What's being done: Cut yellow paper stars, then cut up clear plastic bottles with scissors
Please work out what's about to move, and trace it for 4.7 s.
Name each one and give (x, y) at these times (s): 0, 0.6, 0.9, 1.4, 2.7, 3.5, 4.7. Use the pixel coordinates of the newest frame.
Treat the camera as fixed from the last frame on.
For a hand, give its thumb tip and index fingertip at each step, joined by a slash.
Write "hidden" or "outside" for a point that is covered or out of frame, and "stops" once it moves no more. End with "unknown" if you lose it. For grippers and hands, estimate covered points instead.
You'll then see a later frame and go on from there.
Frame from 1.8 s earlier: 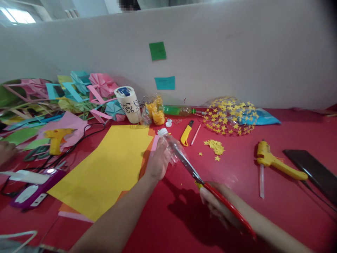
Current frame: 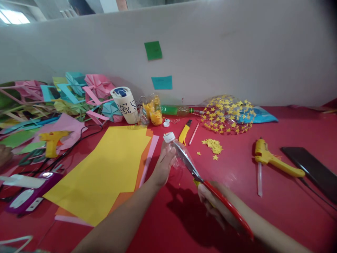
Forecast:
clear plastic bottle top with white cap: (175, 151) (175, 151) (166, 145) (166, 147) (167, 149) (171, 144) (167, 141)
scissors with red and yellow handles: (203, 182) (203, 182) (200, 186) (215, 166) (204, 180) (202, 176) (206, 176)
left hand: (174, 148)/(173, 140) (173, 148)/(173, 141) (160, 137)/(165, 137) (160, 139)/(164, 139) (161, 141)/(166, 138) (171, 138)/(173, 135) (163, 137)/(167, 132)
right hand: (197, 182)/(206, 201) (191, 183)/(206, 200) (191, 190)/(206, 201) (203, 167)/(214, 177) (197, 184)/(209, 186) (201, 178)/(206, 180) (199, 183)/(211, 193)

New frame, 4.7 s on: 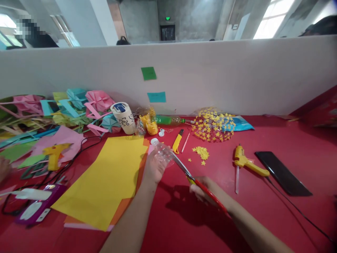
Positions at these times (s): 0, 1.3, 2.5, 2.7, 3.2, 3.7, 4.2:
right hand: (188, 186)/(197, 194) (187, 186)/(195, 199) (182, 186)/(194, 199) (183, 185)/(194, 199) stops

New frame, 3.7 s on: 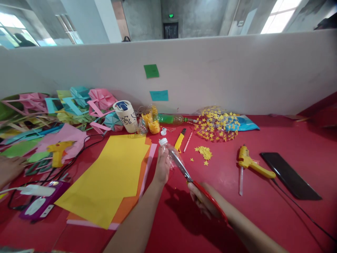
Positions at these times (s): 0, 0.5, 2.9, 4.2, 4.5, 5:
left hand: (167, 149)/(166, 144) (166, 148)/(166, 145) (169, 152)/(166, 146) (160, 147)/(164, 145) (162, 147)/(165, 146) (163, 148)/(165, 146)
right hand: (186, 181)/(195, 200) (184, 183)/(196, 199) (187, 181)/(197, 198) (191, 190)/(201, 201) (189, 187)/(197, 200) (188, 186)/(196, 200)

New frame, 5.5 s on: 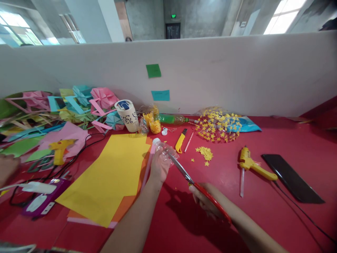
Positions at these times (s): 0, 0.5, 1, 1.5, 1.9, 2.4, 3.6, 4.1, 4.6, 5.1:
clear plastic bottle top with white cap: (165, 153) (167, 152) (166, 151) (168, 152) (168, 152) (170, 153) hidden (174, 156) (174, 155) (164, 152)
scissors with red and yellow handles: (192, 183) (192, 183) (192, 182) (193, 181) (193, 181) (194, 180) (195, 178) (195, 179) (194, 179) (201, 181)
right hand: (186, 184)/(196, 201) (187, 184)/(194, 202) (187, 184)/(197, 202) (188, 182)/(196, 200) (188, 183)/(197, 200) (188, 182)/(199, 200) (191, 178)/(196, 197) (190, 180)/(198, 198) (189, 181)/(195, 198) (196, 189)/(207, 198)

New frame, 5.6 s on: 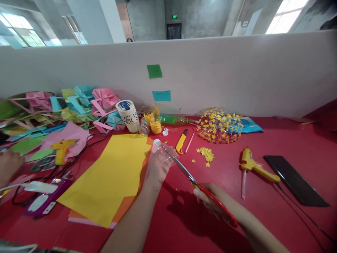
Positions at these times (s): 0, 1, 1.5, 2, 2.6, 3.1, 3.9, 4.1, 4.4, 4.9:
clear plastic bottle top with white cap: (165, 153) (166, 153) (167, 153) (167, 153) (169, 153) (170, 154) (172, 156) stops
left hand: (162, 147)/(165, 144) (164, 148)/(165, 145) (166, 149)/(168, 146) (167, 150)/(167, 145) (169, 151)/(167, 146) (170, 151)/(167, 143) (166, 149)/(173, 147) (165, 149)/(173, 147) (169, 151)/(175, 149) (170, 151)/(175, 148)
right hand: (191, 190)/(202, 202) (186, 188)/(199, 203) (187, 186)/(197, 204) (187, 185)/(196, 204) (186, 185)/(198, 203) (187, 185)/(198, 202) (188, 184)/(197, 201) stops

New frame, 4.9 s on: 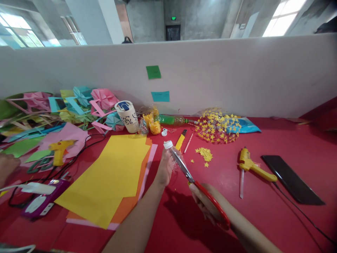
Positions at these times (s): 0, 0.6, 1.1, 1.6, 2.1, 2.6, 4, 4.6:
clear plastic bottle top with white cap: (173, 157) (167, 153) (163, 151) (165, 153) stops
scissors with red and yellow handles: (193, 181) (195, 180) (200, 183) (196, 184) (195, 184) (195, 183) (191, 184) (191, 184)
left hand: (169, 151)/(174, 149) (160, 145)/(167, 145) (156, 145)/(162, 144) (160, 146)/(165, 146) (163, 147)/(166, 146) (165, 150)/(166, 145) (167, 149)/(166, 146) (161, 146)/(168, 146)
right hand: (188, 182)/(198, 200) (192, 181)/(195, 198) (194, 192)/(209, 199) (191, 190)/(202, 202) (191, 190)/(200, 204) (191, 186)/(197, 203) (188, 186)/(195, 206) (186, 185)/(194, 204)

